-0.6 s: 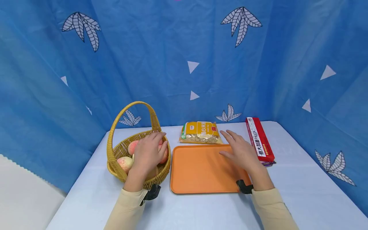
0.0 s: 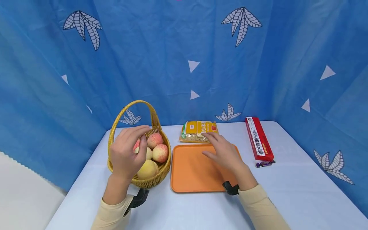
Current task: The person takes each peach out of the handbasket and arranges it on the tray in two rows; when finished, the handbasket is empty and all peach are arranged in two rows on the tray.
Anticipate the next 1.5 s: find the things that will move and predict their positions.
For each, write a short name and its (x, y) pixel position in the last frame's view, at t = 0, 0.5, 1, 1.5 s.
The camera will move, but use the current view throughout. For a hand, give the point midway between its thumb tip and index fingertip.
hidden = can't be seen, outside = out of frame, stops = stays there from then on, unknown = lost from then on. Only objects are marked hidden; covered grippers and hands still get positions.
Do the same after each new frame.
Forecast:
left hand: (145, 132) (118, 126) (105, 123) (107, 130)
right hand: (202, 144) (181, 149) (165, 150) (156, 155)

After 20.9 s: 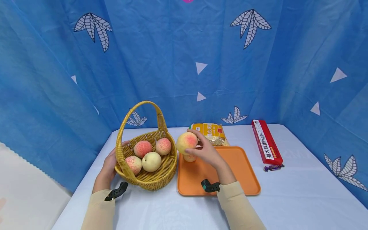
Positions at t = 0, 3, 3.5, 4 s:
large yellow peach with pink blush: (187, 143) (208, 145) (209, 147) (208, 149)
right hand: (186, 140) (206, 141) (206, 144) (206, 146)

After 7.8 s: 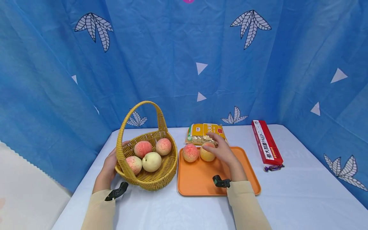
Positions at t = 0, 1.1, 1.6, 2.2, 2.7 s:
right hand: (205, 140) (200, 141) (199, 140) stops

